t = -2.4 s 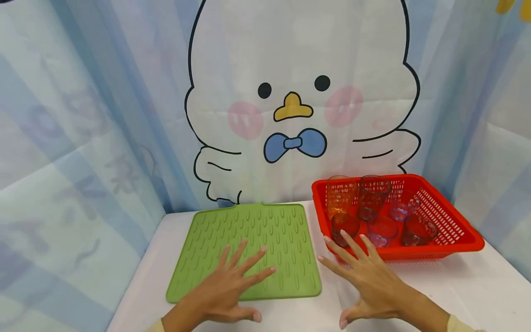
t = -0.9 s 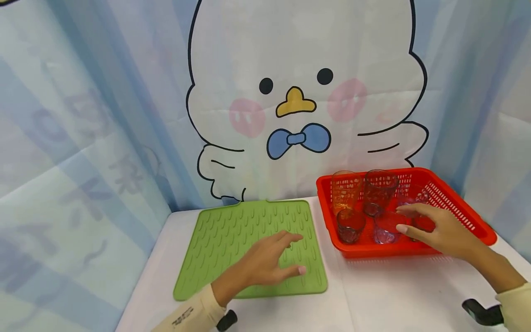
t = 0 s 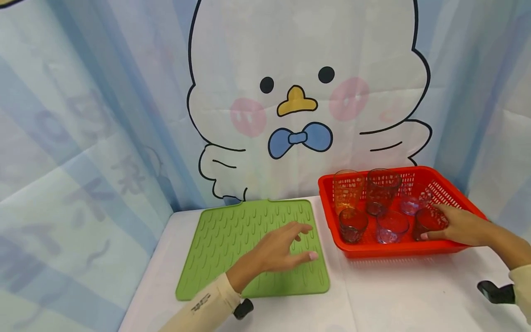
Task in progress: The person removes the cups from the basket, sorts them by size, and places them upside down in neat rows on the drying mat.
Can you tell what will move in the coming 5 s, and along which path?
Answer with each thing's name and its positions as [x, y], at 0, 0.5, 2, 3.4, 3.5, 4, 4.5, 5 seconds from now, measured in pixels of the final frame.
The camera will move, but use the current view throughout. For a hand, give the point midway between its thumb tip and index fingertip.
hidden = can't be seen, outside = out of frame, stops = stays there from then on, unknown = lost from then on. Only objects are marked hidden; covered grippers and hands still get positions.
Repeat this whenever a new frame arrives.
small gray translucent cup: [429, 224] [429, 224] [403, 218] [343, 261] [341, 259] [337, 257] [328, 263] [321, 267]
left hand: [316, 241] [318, 237] [346, 225] [344, 258] [341, 256] [337, 254] [332, 260] [324, 261]
right hand: [426, 220] [432, 223] [398, 218] [347, 256] [347, 255] [333, 267] [328, 274] [330, 276]

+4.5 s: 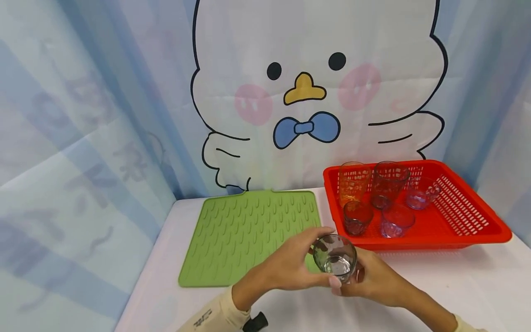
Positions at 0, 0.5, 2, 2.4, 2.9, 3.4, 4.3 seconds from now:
small gray translucent cup: [335, 257] [328, 260] [326, 269] [329, 269] [329, 271] [314, 264] [248, 237]
left hand: [337, 253] [329, 254] [294, 265] [250, 263] [214, 262] [201, 268] [199, 270]
right hand: [332, 267] [334, 269] [333, 263] [335, 261] [333, 262] [315, 255] [246, 231]

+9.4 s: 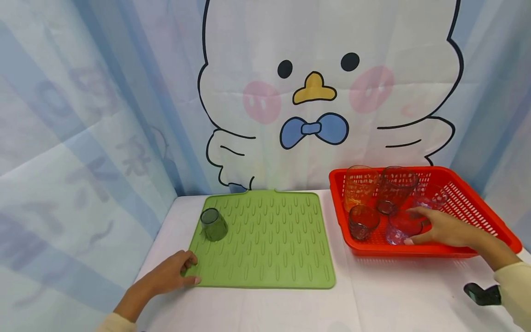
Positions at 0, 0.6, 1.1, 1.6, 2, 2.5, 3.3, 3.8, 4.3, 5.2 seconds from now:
small blue translucent cup: [403, 229] [405, 226] [412, 211] [384, 221] [350, 245] [323, 268] [310, 282] [309, 281] [308, 277] [298, 282]
left hand: [202, 271] [202, 271] [205, 265] [237, 253] [266, 256] [294, 271] [308, 281] stops
right hand: [404, 226] [403, 223] [411, 212] [383, 222] [348, 245] [322, 268] [309, 283] [307, 286] [299, 283] [303, 292]

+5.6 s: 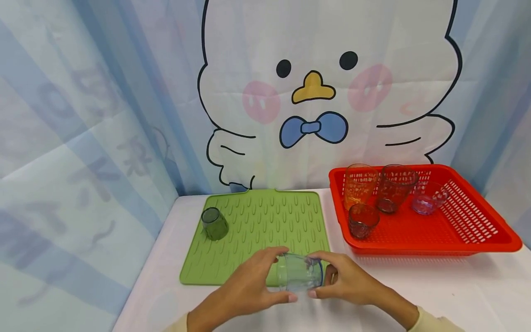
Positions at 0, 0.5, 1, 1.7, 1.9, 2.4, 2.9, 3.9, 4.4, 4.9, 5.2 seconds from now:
small blue translucent cup: [300, 274] [296, 270] [294, 273] [297, 267] [295, 264] [282, 248] [266, 233] [249, 220] [244, 220] stops
left hand: [294, 269] [288, 271] [284, 273] [232, 262] [219, 261] [205, 264] stops
right hand: [306, 274] [306, 267] [301, 266] [302, 261] [300, 257] [284, 240] [264, 226] [246, 211] stops

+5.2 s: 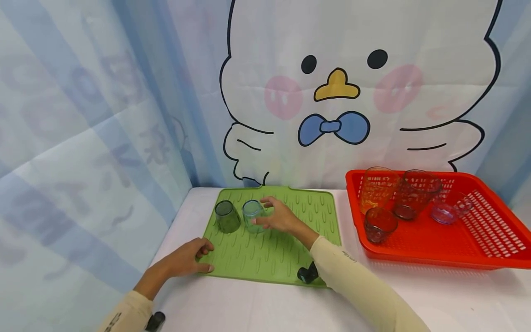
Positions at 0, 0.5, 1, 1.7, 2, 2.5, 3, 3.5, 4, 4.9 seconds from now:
small gray translucent cup: [379, 225] [379, 225] [379, 225] [379, 225] [379, 225] [380, 225] [383, 224] [405, 211] [395, 225] [328, 276]
left hand: [217, 258] [217, 259] [217, 259] [217, 260] [217, 260] [218, 261] [218, 260] [224, 258] [258, 256] [316, 278]
right hand: [258, 209] [269, 217] [305, 240] [382, 213] [385, 212] [381, 223] [383, 220] [401, 210] [396, 224] [328, 274]

